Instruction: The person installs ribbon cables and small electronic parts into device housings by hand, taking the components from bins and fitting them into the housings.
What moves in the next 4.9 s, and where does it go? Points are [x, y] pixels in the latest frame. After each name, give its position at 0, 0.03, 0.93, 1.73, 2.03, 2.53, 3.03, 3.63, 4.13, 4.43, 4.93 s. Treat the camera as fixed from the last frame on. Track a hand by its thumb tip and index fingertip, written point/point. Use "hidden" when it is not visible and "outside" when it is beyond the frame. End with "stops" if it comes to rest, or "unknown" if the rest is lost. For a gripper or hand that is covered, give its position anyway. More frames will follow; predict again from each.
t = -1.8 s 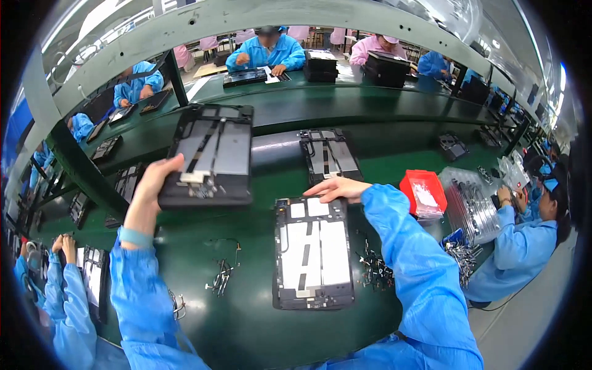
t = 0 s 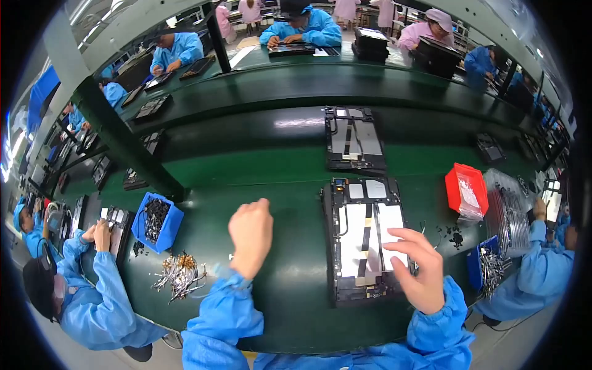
thin black ribbon cable: hidden hidden [378, 288] [385, 286] [397, 290] [373, 263] [351, 238] [347, 231] [347, 228] [350, 222] [349, 218]
left hand: [262, 213]/[263, 209] [257, 212]/[258, 206] [365, 315]/[375, 298] [375, 323]/[387, 300] [365, 322]/[384, 303] [341, 302]/[358, 285] [320, 275]/[330, 260] [327, 258]/[333, 247] [346, 273]/[348, 268] [355, 264]/[355, 253] [353, 248]/[350, 246]
right hand: [393, 264]/[386, 246] [386, 262]/[377, 246] [388, 273]/[401, 251] [390, 311]/[395, 297] [406, 280]/[402, 270] [452, 211]/[452, 194] [352, 243]/[349, 234] [351, 241]/[351, 229] [397, 210]/[391, 196] [356, 221]/[356, 210] [356, 224]/[354, 214]

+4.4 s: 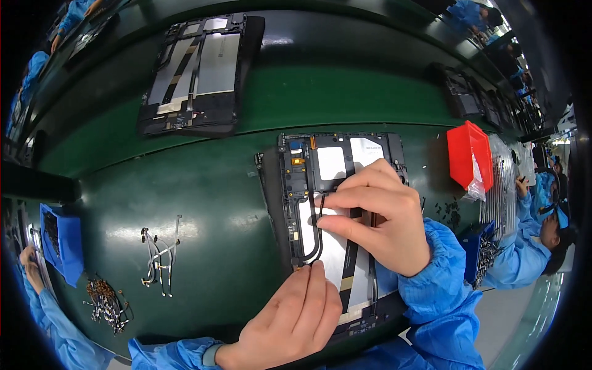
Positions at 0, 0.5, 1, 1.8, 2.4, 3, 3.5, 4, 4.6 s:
black tablet housing with silver panels: [345, 231] [345, 231] [345, 231] [345, 231] [345, 231] [345, 231] [345, 231] [349, 232] [352, 153]
left hand: [328, 296]/[327, 278] [327, 280]/[320, 274] [328, 281]/[321, 276] [328, 276]/[326, 270] [328, 279]/[326, 274] [323, 283]/[321, 273] [307, 315]/[306, 291] [311, 293]/[295, 263] [276, 290]/[242, 231]
right hand: [327, 221]/[329, 200] [326, 222]/[324, 207] [326, 219]/[323, 206] [322, 210]/[323, 201] [320, 205]/[324, 198] [340, 246]/[330, 220] [418, 250]/[425, 206] [398, 249]/[411, 205] [433, 158]/[423, 104]

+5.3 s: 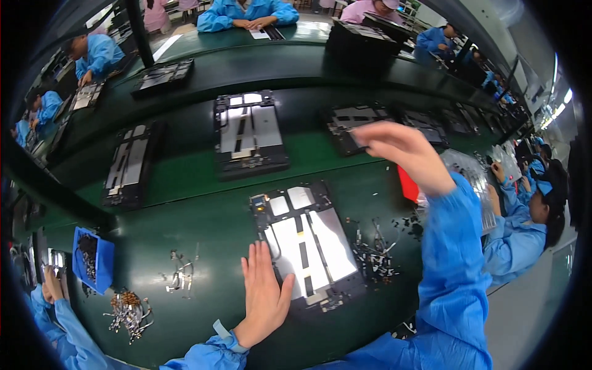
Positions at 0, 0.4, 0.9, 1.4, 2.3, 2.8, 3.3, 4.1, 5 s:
black tablet housing with silver panels: [356, 128] [356, 128] [356, 128] [356, 128] [292, 273] [298, 266] stops
thin black ribbon cable: hidden hidden hidden hidden hidden [197, 257] [200, 248] [314, 334] [313, 306]
left hand: [290, 277]/[262, 246] [332, 266]/[306, 237] [337, 162]/[314, 149] [339, 138]/[303, 126] [324, 333]/[317, 316] [220, 330]/[224, 321] [183, 275]/[180, 261] [308, 342]/[319, 323] [297, 339]/[311, 324]
right hand: [372, 149]/[357, 133] [449, 220]/[441, 211] [394, 137]/[395, 131] [410, 287]/[407, 279] [200, 253]/[193, 252] [196, 247]/[193, 244] [192, 225]/[186, 221] [322, 332]/[315, 319] [455, 179]/[453, 176]

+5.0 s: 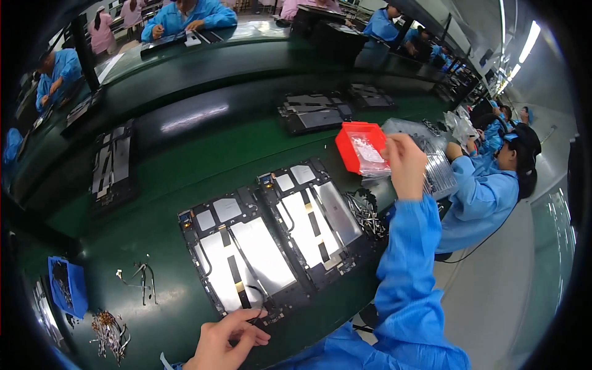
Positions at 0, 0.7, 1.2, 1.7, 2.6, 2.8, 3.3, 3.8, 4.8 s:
black tablet housing with silver panels: [240, 257] [240, 257] [240, 257] [240, 257] [240, 257] [240, 257] [240, 257] [240, 257] [126, 157]
thin black ribbon cable: [259, 294] [236, 307] [218, 265] [218, 266] [218, 265] [216, 263] [215, 261] [212, 261] hidden
left hand: [251, 330]/[262, 313] [239, 333]/[247, 316] [211, 309]/[207, 292] [217, 307]/[216, 299] [237, 299]/[228, 292] [236, 298]/[228, 296] [236, 298]/[229, 296] [236, 313]/[222, 293] [106, 179]/[93, 172]
right hand: [390, 141]/[388, 139] [250, 302]/[226, 296] [220, 275]/[218, 264] [220, 276]/[214, 264] [221, 257]/[213, 252] [215, 252]/[213, 245] [213, 249]/[208, 240] [247, 258]/[230, 240] [295, 142]/[297, 126]

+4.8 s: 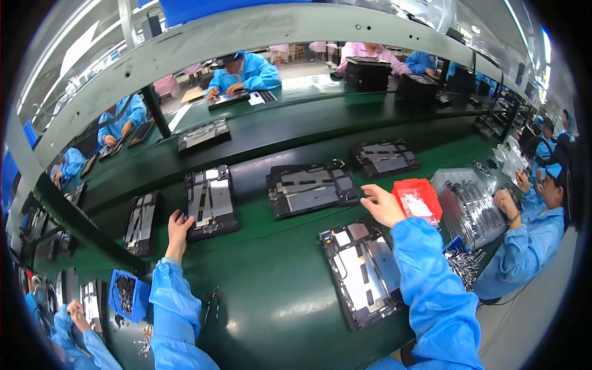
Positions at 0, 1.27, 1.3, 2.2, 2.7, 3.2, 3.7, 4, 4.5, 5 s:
black tablet housing with silver panels: [210, 201] [181, 220] stops
black tablet housing with silver panels: [313, 190] [306, 301] [306, 301] [318, 293] [304, 291] stops
thin black ribbon cable: hidden hidden hidden [206, 299] [239, 320] [299, 331] [309, 342] [305, 332] [305, 331] [296, 323]
left hand: [191, 216]/[178, 208] [275, 364]/[264, 344] [266, 355]/[250, 334] [196, 293]/[193, 290] [235, 315]/[227, 316] [295, 359]/[302, 336] [306, 357]/[315, 345] [309, 348]/[314, 340] [304, 349]/[312, 338] [303, 352]/[312, 336]
right hand: [361, 201]/[363, 186] [331, 335]/[325, 307] [332, 331]/[328, 303] [311, 359]/[288, 331] [253, 330]/[246, 315] [297, 327]/[292, 316] [312, 347]/[304, 335] [317, 345]/[310, 332] [333, 329]/[321, 320] [438, 198]/[436, 191]

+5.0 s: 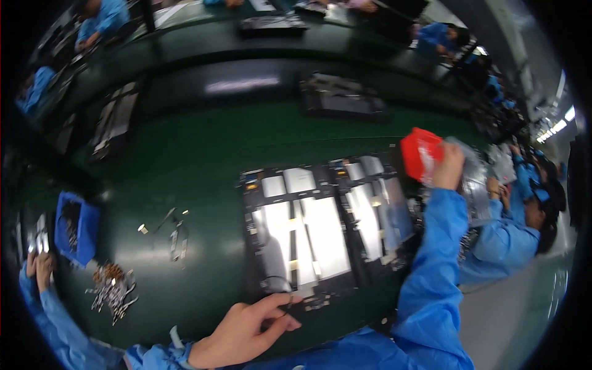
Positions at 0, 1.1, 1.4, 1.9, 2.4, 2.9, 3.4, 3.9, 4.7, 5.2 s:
black tablet housing with silver panels: [296, 236] [296, 236] [296, 236] [296, 236] [296, 236] [296, 236] [296, 236] [296, 236] [280, 242] [269, 184]
thin black ribbon cable: [276, 280] [263, 242] [264, 242] [262, 243] [262, 241] [260, 241] [259, 238] [258, 235] hidden hidden
left hand: [289, 320]/[298, 298] [243, 280]/[246, 267] [246, 277]/[248, 266] [276, 282]/[272, 274] [283, 281]/[265, 275] [280, 284]/[267, 272] [280, 287]/[265, 269] [282, 284]/[268, 268] [257, 294]/[212, 254] [227, 244]/[200, 177]
right hand: [437, 155]/[437, 146] [266, 258]/[255, 222] [266, 258]/[254, 223] [266, 251]/[257, 234] [271, 231]/[266, 224] [263, 225]/[262, 217] [260, 222]/[261, 214] [277, 255]/[261, 237] [304, 270]/[304, 229] [298, 204]/[312, 162]

